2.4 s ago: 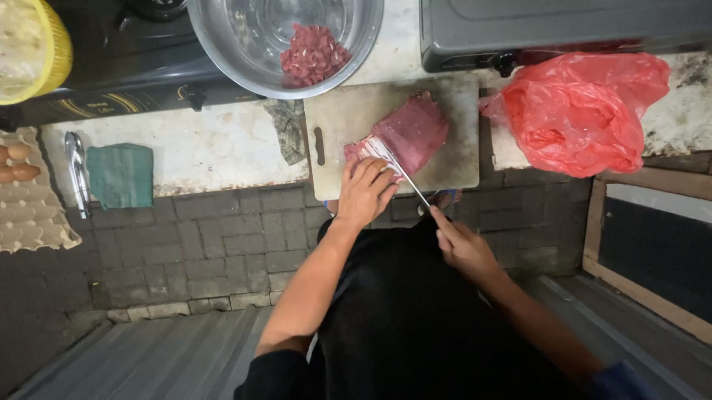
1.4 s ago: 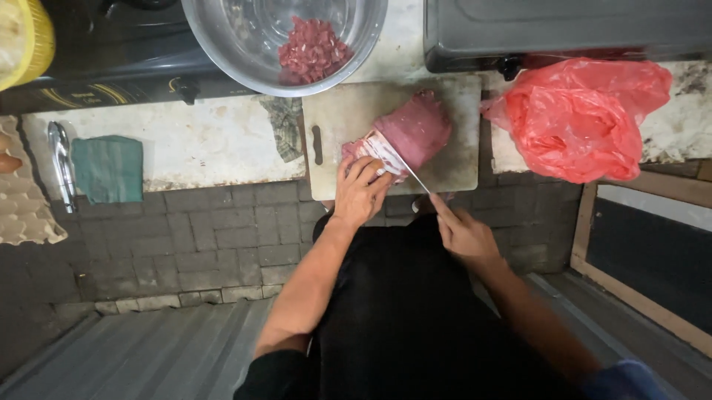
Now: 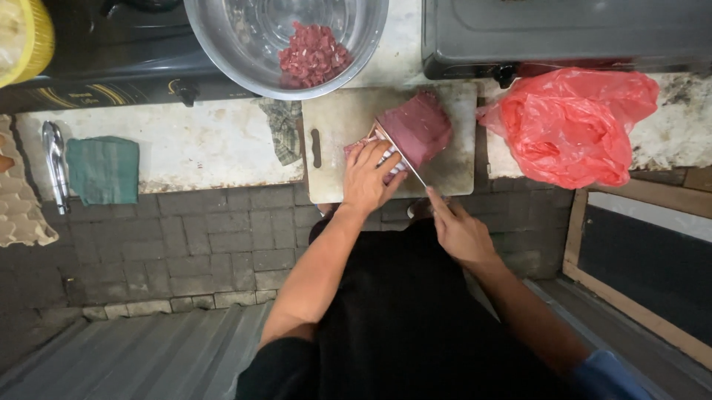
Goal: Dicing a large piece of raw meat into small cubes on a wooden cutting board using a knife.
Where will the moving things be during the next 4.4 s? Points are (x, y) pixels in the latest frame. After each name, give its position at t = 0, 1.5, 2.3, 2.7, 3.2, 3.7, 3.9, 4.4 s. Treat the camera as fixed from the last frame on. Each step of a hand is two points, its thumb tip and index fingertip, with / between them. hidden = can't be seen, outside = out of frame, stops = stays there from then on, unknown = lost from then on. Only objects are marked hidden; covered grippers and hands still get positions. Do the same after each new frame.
kitchen knife with black handle: (416, 174) (431, 179) (410, 164) (398, 146) (405, 159) (439, 210) (445, 216) (459, 222)
meat piece with white fat streaks: (374, 153) (378, 157) (379, 162) (370, 169) (331, 169) (368, 165) stops
left hand: (405, 173)/(400, 155) (392, 172)/(380, 168) (383, 162)/(370, 145) (371, 163)/(360, 159) (335, 155)/(321, 157) (349, 145)/(330, 143) (367, 163)/(364, 139) (369, 168)/(358, 151)
right hand: (436, 214)/(426, 187) (454, 214)/(442, 189) (430, 201)/(421, 174) (420, 188)/(411, 165) (427, 198)/(416, 172) (470, 256)/(462, 233) (474, 261)/(469, 237) (478, 268)/(479, 245)

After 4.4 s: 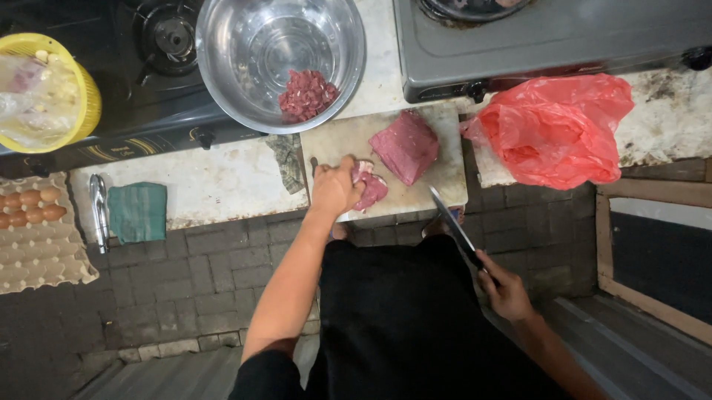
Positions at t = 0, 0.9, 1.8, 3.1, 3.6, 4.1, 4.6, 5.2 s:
kitchen knife with black handle: (458, 231) (474, 215) (467, 201) (447, 179) (448, 191) (444, 188) (444, 183) (434, 175)
large chunk of lean red meat: (405, 147) (417, 147) (391, 153) (407, 168) stops
meat piece with white fat streaks: (366, 186) (349, 172) stops
left hand: (365, 186)/(354, 172) (436, 163)/(397, 147) (388, 147)/(384, 164) (423, 175)/(421, 163) (424, 170)/(422, 159) stops
right hand: (483, 275)/(479, 251) (483, 261)/(488, 239) (478, 243)/(483, 220) (460, 222)/(457, 196) (460, 237)/(460, 211) (458, 235)/(457, 208) (457, 230)/(455, 201) (449, 217)/(445, 191)

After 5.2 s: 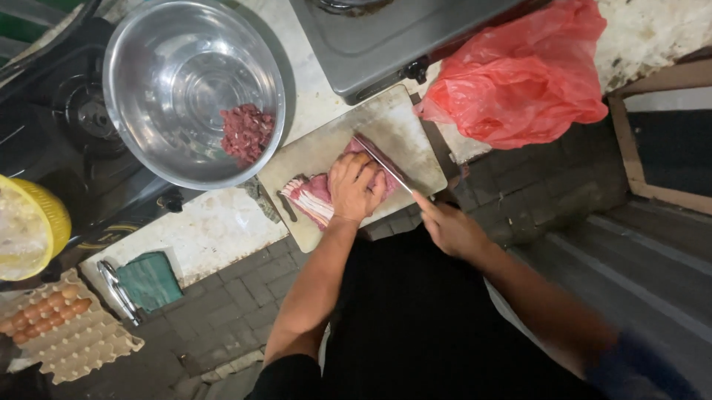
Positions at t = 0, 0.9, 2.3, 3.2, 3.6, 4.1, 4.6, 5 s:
kitchen knife with black handle: (397, 178) (388, 174) (443, 193) (441, 213) (453, 217) (501, 174) (409, 195) (390, 186)
large chunk of lean red meat: (366, 171) (366, 171) (355, 174) (293, 173) (287, 177) (381, 178) (332, 190) (307, 207)
left hand: (382, 173)/(377, 167) (374, 171)/(372, 169) (362, 154)/(319, 145) (266, 145)/(266, 147) (265, 149)/(264, 138) (394, 166)/(382, 128) (329, 170)/(313, 163) (303, 193)/(285, 185)
right hand: (425, 217)/(413, 192) (419, 214)/(406, 190) (487, 232)/(475, 213) (458, 245)/(462, 239) (468, 247)/(467, 241) (500, 220)/(506, 197) (442, 232)/(424, 205) (421, 227)/(402, 198)

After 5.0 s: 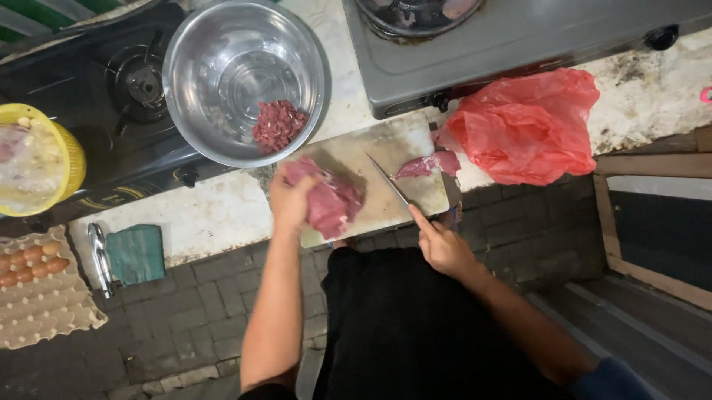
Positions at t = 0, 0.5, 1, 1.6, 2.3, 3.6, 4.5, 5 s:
kitchen knife with black handle: (400, 196) (448, 218) (481, 209) (483, 210) (453, 197) (415, 191) (400, 175) (432, 206)
large chunk of lean red meat: (324, 197) (245, 72) stops
small slice of red meat: (428, 166) (428, 166) (443, 159) (428, 148) (348, 150) (374, 178) stops
left hand: (329, 175)/(313, 168) (206, 58)/(204, 65) (435, 172)/(436, 158) (422, 141)/(427, 145) (335, 129)/(352, 145) (394, 178)/(393, 172) stops
right hand: (422, 237)/(409, 208) (469, 268)/(469, 240) (493, 256)/(500, 228) (492, 255)/(500, 229) (472, 241)/(473, 214) (437, 227)/(427, 202) (424, 213)/(411, 183) (461, 247)/(451, 218)

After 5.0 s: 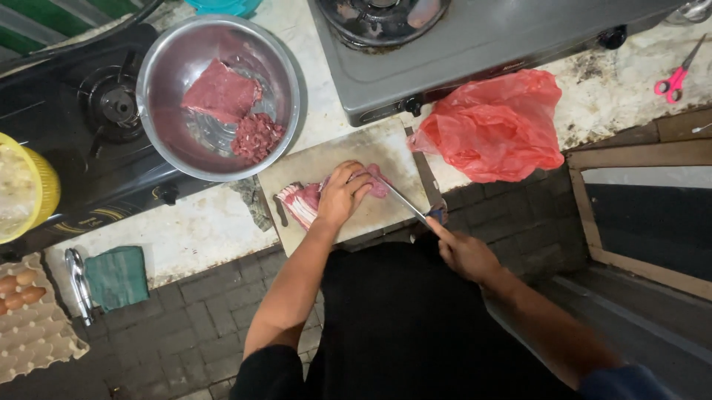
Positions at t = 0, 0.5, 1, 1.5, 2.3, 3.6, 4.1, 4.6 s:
kitchen knife with black handle: (412, 207) (399, 203) (368, 172) (406, 203) (389, 197) (431, 226) stops
small slice of red meat: (349, 182) (349, 182) hidden hidden hidden hidden (332, 182) (330, 176)
left hand: (372, 183)/(370, 178) (367, 183)/(367, 181) (367, 181)/(368, 179) (367, 182)/(367, 179) (361, 182)/(361, 181) (363, 184)/(361, 180) (374, 188)/(369, 186) (356, 176)/(355, 173)
right hand: (443, 246)/(430, 217) (428, 239)/(415, 211) (399, 204)/(382, 177) (437, 236)/(421, 210) (422, 232)/(405, 203) (474, 259)/(452, 230) (459, 259)/(443, 228) (465, 264)/(448, 234)

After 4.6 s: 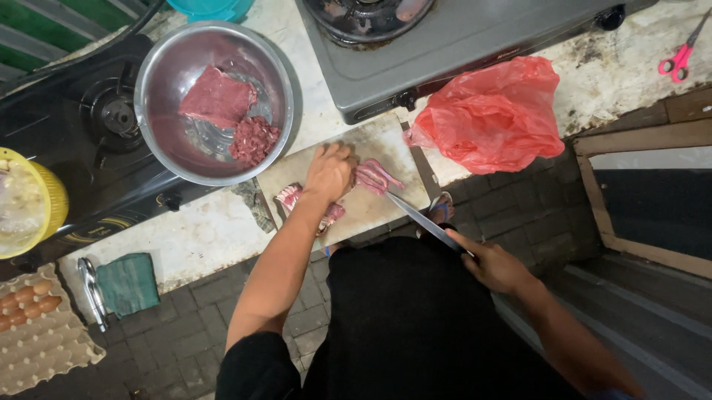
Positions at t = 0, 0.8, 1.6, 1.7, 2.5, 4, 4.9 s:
kitchen knife with black handle: (428, 224) (445, 222) (452, 223) (452, 222) (444, 220) hidden (420, 213)
bunch of thin meat strips: (377, 177) (386, 181) (397, 187) (394, 187) (385, 188) stops
left hand: (355, 174)/(354, 171) (384, 182)/(380, 179) (406, 196)/(404, 189) (393, 201)/(403, 178) (375, 199)/(374, 187) unknown
right hand: (468, 258)/(449, 228) (472, 263)/(465, 232) (472, 261)/(467, 230) (472, 261)/(467, 230) (465, 256)/(460, 226) unknown

